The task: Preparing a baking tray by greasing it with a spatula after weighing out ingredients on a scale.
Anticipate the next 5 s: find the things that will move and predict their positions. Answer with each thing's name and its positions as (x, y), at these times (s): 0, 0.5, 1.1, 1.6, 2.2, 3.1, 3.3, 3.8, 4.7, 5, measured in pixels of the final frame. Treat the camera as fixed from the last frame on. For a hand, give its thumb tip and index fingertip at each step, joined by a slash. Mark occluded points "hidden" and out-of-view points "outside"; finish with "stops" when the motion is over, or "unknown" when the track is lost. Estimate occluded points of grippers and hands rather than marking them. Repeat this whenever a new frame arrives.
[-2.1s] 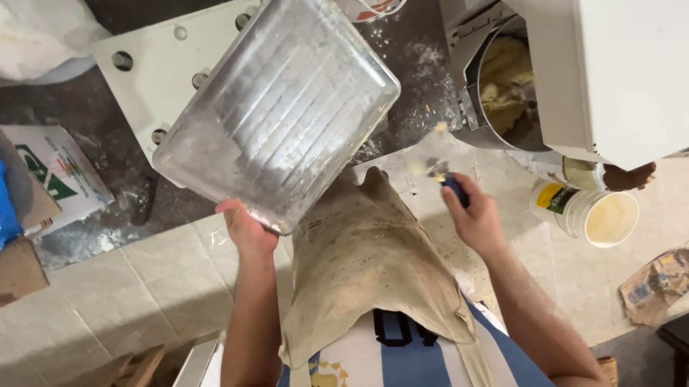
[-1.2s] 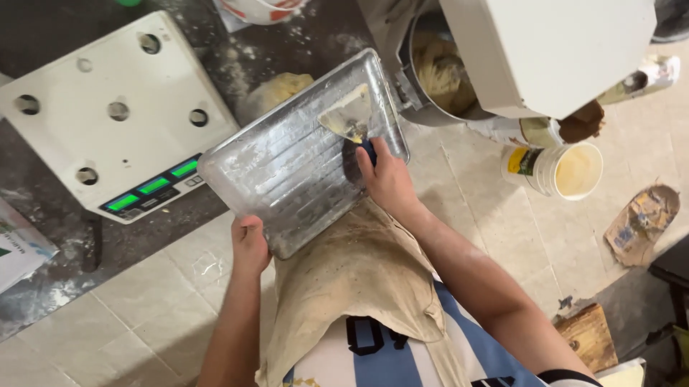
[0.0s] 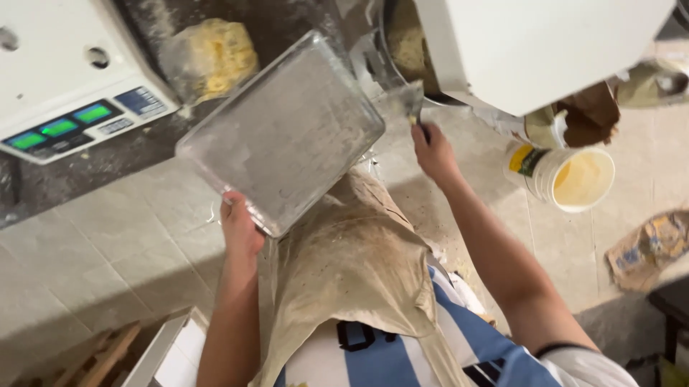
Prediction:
metal tray: (282, 134) (310, 118) (307, 133) (304, 107) (306, 117) (283, 146) (260, 154) (144, 151) (45, 63) (64, 69)
metal spatula with dark blue handle: (412, 110) (334, 135) (413, 77) (357, 162) (336, 83) (428, 77) (431, 84) (386, 145) (186, 128) (103, 156)
left hand: (228, 179)/(234, 182) (263, 168)/(277, 163) (259, 168)/(268, 165) (262, 148)/(279, 151) (263, 161)/(281, 164) (231, 191)/(245, 189) (213, 222)/(222, 220) (77, 230)/(105, 215) outside outside
right hand: (413, 128)/(416, 128) (341, 156)/(352, 150) (409, 97)/(410, 100) (371, 180)/(377, 174) (339, 107)/(345, 106) (427, 89)/(421, 102) (431, 95)/(428, 109) (386, 164)/(400, 155) (199, 147)/(207, 129) (121, 173)/(130, 152)

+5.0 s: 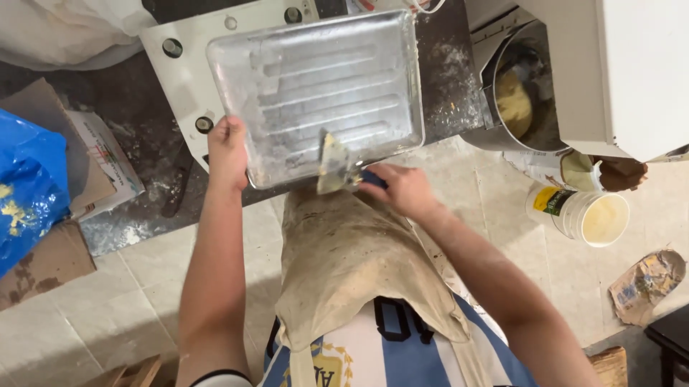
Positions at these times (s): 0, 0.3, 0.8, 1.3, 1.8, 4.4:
metal tray: (320, 98) (318, 107) (321, 110) (291, 130) (277, 124) hidden
metal spatula with dark blue handle: (347, 171) (401, 133) (358, 145) (517, 141) (451, 158) hidden
left hand: (231, 113)/(244, 129) (232, 125)/(245, 135) (249, 141)/(252, 140) (234, 174)/(231, 176) (229, 184)/(227, 177) (570, 212)/(562, 207)
right hand: (363, 186)/(371, 169) (415, 156)/(422, 131) (374, 177)/(372, 157) (513, 156)/(517, 157) (451, 174)/(462, 167) outside

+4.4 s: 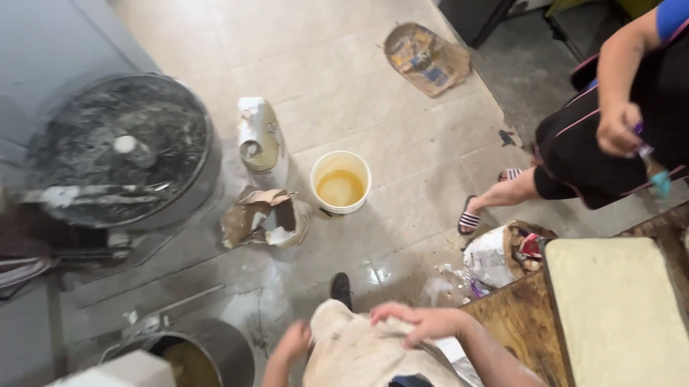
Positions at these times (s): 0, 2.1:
left hand: (312, 325)/(308, 327) outside
right hand: (405, 345)/(371, 322) outside

